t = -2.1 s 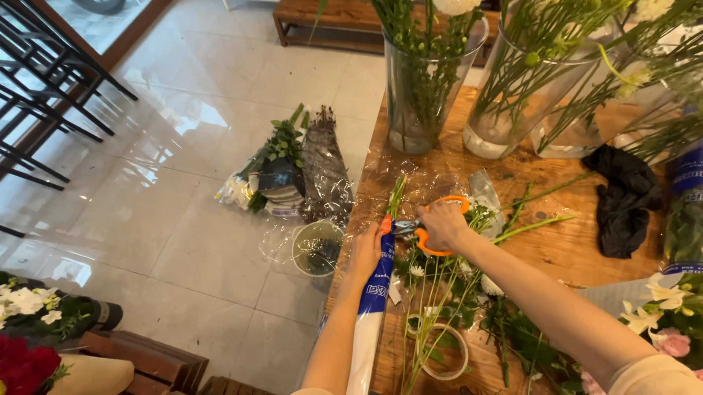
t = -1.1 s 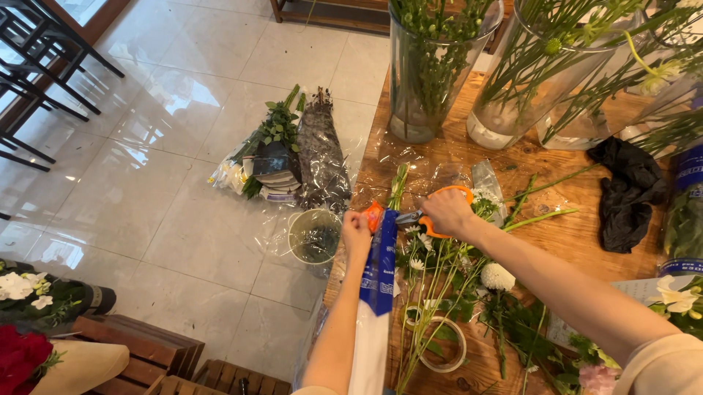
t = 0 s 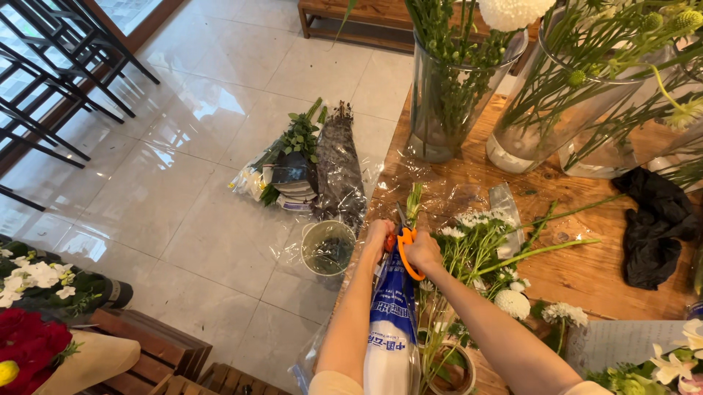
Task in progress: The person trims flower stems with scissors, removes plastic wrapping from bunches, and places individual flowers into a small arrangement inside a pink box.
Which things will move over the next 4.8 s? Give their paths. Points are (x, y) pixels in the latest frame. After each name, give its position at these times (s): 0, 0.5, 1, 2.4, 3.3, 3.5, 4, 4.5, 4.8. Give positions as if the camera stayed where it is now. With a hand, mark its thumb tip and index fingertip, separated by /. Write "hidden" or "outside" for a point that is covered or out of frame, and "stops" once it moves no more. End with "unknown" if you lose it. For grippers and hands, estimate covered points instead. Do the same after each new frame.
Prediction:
orange-handled scissors: (406, 244) (416, 248) (423, 248) (407, 248) outside outside outside (467, 376) (410, 360)
bunch of white flowers with green stems: (393, 291) (395, 295) (397, 295) (399, 290) (514, 280) (566, 275) (566, 275) (392, 313) (392, 320)
blue and clear plastic sleeve: (393, 298) (393, 303) (395, 303) (396, 296) (484, 308) (521, 313) (521, 313) (390, 303) (393, 313)
white wrapping paper: (388, 360) (383, 363) (383, 363) (377, 352) hidden hidden (433, 389) (377, 360) (377, 374)
orange tape label: (390, 240) (391, 239) (401, 241) (398, 224) outside outside outside hidden hidden
left hand: (391, 229)/(393, 231) (398, 254)/(396, 240) (405, 248)/(404, 242) (388, 218)/(393, 223) (658, 224)/(650, 236) outside (486, 237)/(488, 239) outside/(360, 347) (383, 363)/(379, 338)
right hand: (401, 248)/(415, 235) (400, 250)/(417, 237) (408, 250)/(424, 235) (400, 251)/(414, 244) outside outside outside (444, 391)/(445, 374) (409, 374)/(405, 335)

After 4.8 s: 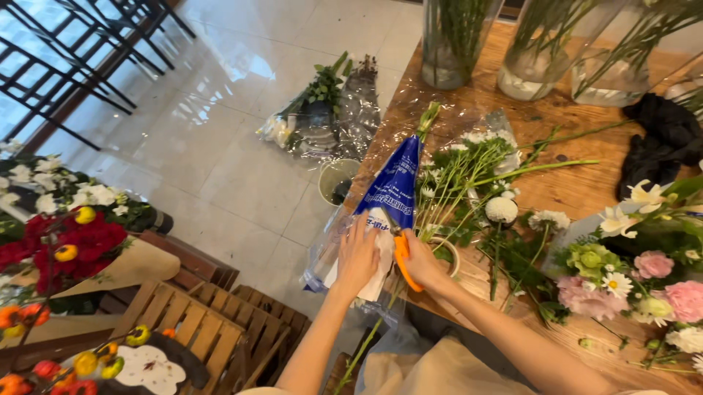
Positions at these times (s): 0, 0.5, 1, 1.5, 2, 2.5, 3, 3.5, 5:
orange-handled scissors: (402, 250) (414, 234) (410, 232) (442, 237) (431, 254) (417, 210) (451, 226) (419, 175) (460, 130)
bunch of white flowers with green stems: (387, 208) (392, 203) (393, 195) (396, 198) (396, 195) (394, 195) (394, 208) (394, 214) (405, 218)
blue and clear plastic sleeve: (388, 200) (394, 183) (395, 172) (398, 176) (399, 176) (394, 172) (366, 168) (366, 186) (373, 172)
white wrapping paper: (371, 258) (378, 258) (381, 253) (385, 253) (384, 254) (383, 252) (387, 243) (389, 254) (397, 264)
left hand: (379, 253)/(377, 231) (399, 203)/(396, 201) (401, 193)/(397, 201) (401, 206)/(405, 196) (414, 205)/(409, 205) (400, 192)/(398, 194) (313, 142)/(316, 145) (390, 158)/(397, 134) (418, 201)/(404, 176)
right hand: (400, 259)/(400, 230) (405, 240)/(414, 231) (411, 239)/(411, 221) (423, 230)/(424, 231) (445, 220)/(406, 251) (405, 220)/(418, 212) (442, 230)/(456, 213) (418, 176)/(425, 166) (465, 136)/(466, 132)

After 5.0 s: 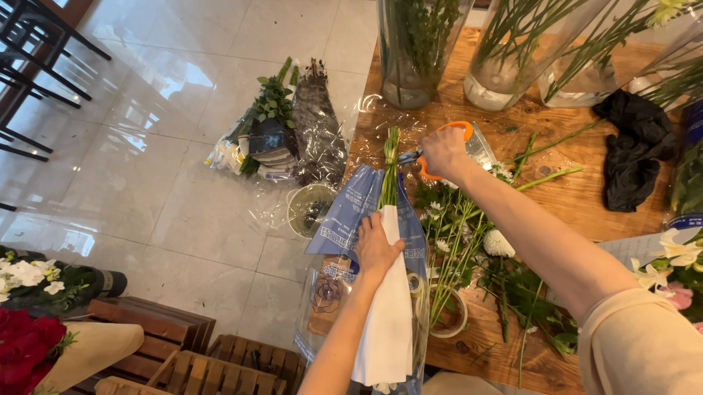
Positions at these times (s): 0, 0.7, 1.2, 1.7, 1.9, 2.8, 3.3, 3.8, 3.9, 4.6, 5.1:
orange-handled scissors: (431, 156) (425, 154) (438, 144) (402, 206) (420, 235) (419, 326) (411, 301) (428, 313) (427, 278) (412, 249) (403, 244)
bunch of white flowers with green stems: (388, 255) (387, 254) (389, 253) (385, 228) (385, 231) (377, 239) (377, 233) (381, 231) (383, 233) (386, 233) (386, 228)
white wrapping paper: (388, 307) (388, 308) (389, 307) (387, 263) (388, 258) (376, 249) (375, 242) (381, 253) (381, 254) (379, 265) (388, 255)
left hand: (401, 245)/(381, 218) (400, 243)/(380, 216) (402, 242)/(379, 213) (388, 205)/(371, 184) (398, 263)/(385, 232) (373, 273)/(377, 265) (377, 273)/(377, 261) (382, 260)/(376, 247) (381, 264)/(378, 252) (342, 252)/(341, 239) (384, 238)/(383, 236)
right hand: (438, 162)/(437, 157) (433, 156)/(428, 149) (434, 150)/(433, 138) (397, 212)/(400, 194) (408, 236)/(415, 219) (419, 285)/(394, 327) (410, 261)/(390, 299) (415, 271)/(409, 321) (398, 269)/(410, 283) (408, 262)/(412, 235) (409, 261)/(403, 237)

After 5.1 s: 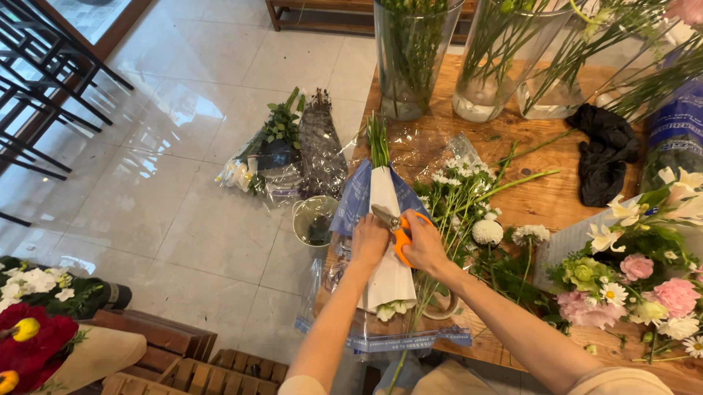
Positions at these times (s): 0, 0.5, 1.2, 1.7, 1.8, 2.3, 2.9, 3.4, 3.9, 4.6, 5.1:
orange-handled scissors: (400, 232) (401, 236) (409, 215) (401, 205) (400, 205) (406, 210) (454, 210) (434, 203) (420, 233) (412, 242) (412, 238)
white wrapping paper: (387, 250) (385, 258) (390, 262) (386, 256) (386, 257) (387, 257) (384, 247) (377, 243) (395, 248) (382, 252) (335, 242)
left hand: (383, 230)/(382, 229) (373, 218)/(376, 214) (386, 215)/(387, 193) (383, 211)/(379, 197) (384, 209)/(379, 196) (385, 202)/(377, 182) (373, 191)/(355, 179) (368, 225)/(358, 205) (370, 232)/(371, 223) (358, 218)/(359, 213) (318, 205)/(319, 200)
right hand: (406, 247)/(400, 225) (407, 251)/(401, 230) (408, 226)/(413, 212) (399, 219)/(402, 198) (398, 218)/(401, 197) (405, 212)/(406, 196) (437, 206)/(446, 199) (428, 209)/(433, 194) (397, 230)/(411, 230) (392, 239)/(407, 238) (402, 238)/(412, 233)

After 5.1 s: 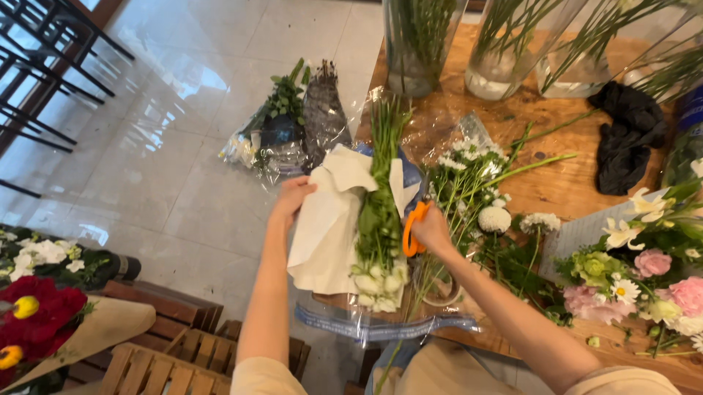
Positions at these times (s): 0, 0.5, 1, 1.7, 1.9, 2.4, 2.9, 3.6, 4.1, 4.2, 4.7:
orange-handled scissors: (415, 223) (429, 210) (409, 223) (414, 230) (424, 227) (423, 228) (441, 252) (473, 300) stops
bunch of white flowers with green stems: (381, 208) (381, 208) (385, 210) (378, 210) (378, 210) (379, 211) (375, 220) (370, 209) (374, 220) (373, 230) (385, 261)
white wrapping paper: (335, 225) (303, 228) stops
left hand: (318, 186)/(320, 180) (352, 213)/(356, 206) (380, 230)/(365, 222) (358, 229)/(351, 211) (348, 228)/(348, 216) (360, 219)/(358, 212) (351, 230)/(347, 221) (348, 224)/(340, 225) (357, 233)/(346, 239) (359, 232)/(348, 239) (379, 235)/(372, 239)
right hand: (404, 222)/(415, 217) (423, 221)/(428, 205) (404, 232)/(413, 217) (407, 238)/(411, 225) (409, 231)/(419, 214) (419, 235)/(416, 217) (421, 255)/(424, 240) (446, 306)/(454, 285) (442, 315)/(446, 293) (445, 314)/(448, 292) (445, 311)/(449, 288)

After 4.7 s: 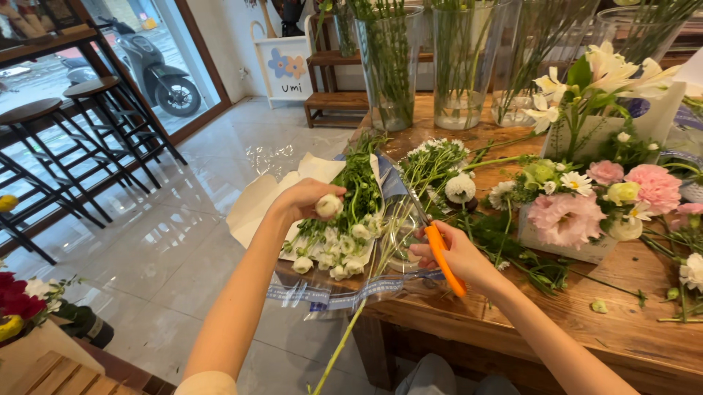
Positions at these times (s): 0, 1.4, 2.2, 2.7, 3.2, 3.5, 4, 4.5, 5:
orange-handled scissors: (436, 246) (446, 248) (446, 250) (504, 285) (661, 332) outside outside stops
left hand: (346, 189)/(341, 199) (347, 193)/(346, 185) (346, 193)/(346, 186) (327, 210)/(343, 201) (497, 251)/(504, 253) (639, 306)/(651, 302) (570, 295)/(575, 294) (449, 215)/(449, 222) (469, 207)/(464, 210)
right hand: (409, 250)/(416, 236) (418, 251)/(423, 240) (423, 256)/(426, 239) (481, 307)/(480, 284) (634, 349)/(637, 319) (694, 373)/(702, 345) (689, 372)/(694, 338) (699, 368)/(702, 344) (696, 368)/(702, 347)

